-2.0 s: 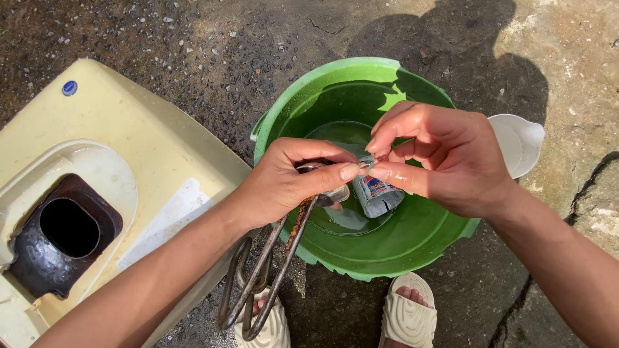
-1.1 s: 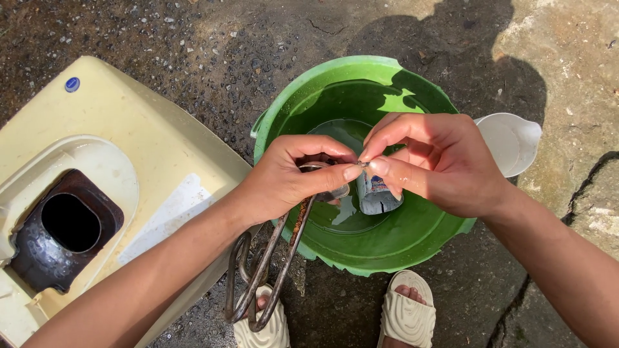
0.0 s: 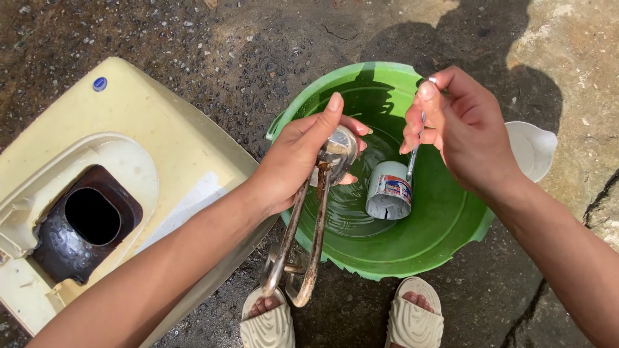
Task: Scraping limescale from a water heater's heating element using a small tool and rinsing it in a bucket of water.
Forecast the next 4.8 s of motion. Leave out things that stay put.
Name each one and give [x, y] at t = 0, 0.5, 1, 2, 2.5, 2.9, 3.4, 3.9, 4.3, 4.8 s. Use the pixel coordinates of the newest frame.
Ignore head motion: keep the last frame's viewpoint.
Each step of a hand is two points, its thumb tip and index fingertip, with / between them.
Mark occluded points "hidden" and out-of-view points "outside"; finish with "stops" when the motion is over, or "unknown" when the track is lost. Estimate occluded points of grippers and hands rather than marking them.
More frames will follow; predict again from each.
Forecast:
metal heating element: [308, 215] [319, 174] [355, 110] [342, 89] [352, 64] [341, 58] [355, 78] [332, 61] [334, 70] [326, 67]
small metal scraping tool: [419, 135] [373, 133] [430, 145] [408, 15] [335, 121] [330, 118] [293, 122] [291, 127] stops
left hand: [334, 102]/[363, 134] [281, 66]/[326, 87] [249, 62]/[297, 51] [313, 114]/[334, 129] [284, 74]/[311, 87] [284, 81]/[309, 78] [273, 71]/[293, 67] [262, 87]/[283, 92] [263, 90]/[281, 99] [258, 94]/[276, 102]
right hand: [427, 90]/[425, 101] [375, 147]/[347, 136] [391, 204]/[397, 135] [366, 46]/[406, 44] [359, 140]/[331, 118] [347, 147]/[327, 130] [335, 144]/[309, 125] [333, 154]/[306, 119] [320, 156]/[300, 115] [316, 158]/[297, 117]

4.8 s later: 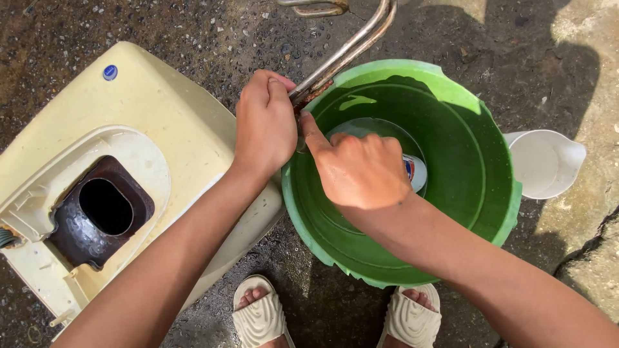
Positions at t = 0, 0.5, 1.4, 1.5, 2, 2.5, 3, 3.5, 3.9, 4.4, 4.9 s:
metal heating element: [346, 54] [343, 56] [340, 62] [343, 64] [345, 65] [347, 65] [328, 63] [323, 57] [326, 59] [324, 63] [337, 63]
small metal scraping tool: [303, 122] [302, 122] hidden hidden hidden [303, 122] [303, 118] [328, 126] [320, 120] [311, 116] [314, 119]
left hand: [271, 84]/[290, 91] [272, 83]/[293, 89] [274, 83]/[292, 90] [274, 83]/[294, 90] [274, 82]/[293, 89] [274, 81]/[292, 90] [271, 83]/[293, 90] [273, 82]/[288, 82] [278, 82]/[297, 85] [278, 78]/[296, 88] [285, 78]/[295, 98]
right hand: [329, 155]/[312, 111] [336, 162]/[316, 110] [338, 160]/[316, 108] [336, 158]/[313, 106] [331, 161]/[309, 110] [340, 177]/[317, 123] [343, 169]/[317, 116] [349, 144]/[339, 116] [360, 149]/[336, 120] [345, 153]/[328, 111] [351, 162]/[331, 113]

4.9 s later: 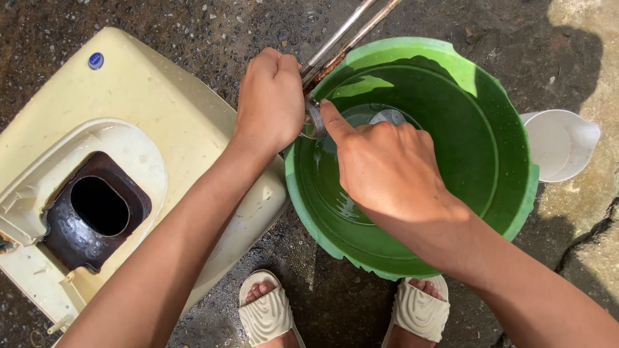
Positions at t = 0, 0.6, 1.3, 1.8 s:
metal heating element: [339, 43] [329, 45] [320, 39] [318, 46]
right hand: [356, 149]/[333, 97] [346, 143]/[328, 90] [348, 143]/[326, 87] [351, 149]/[331, 91]

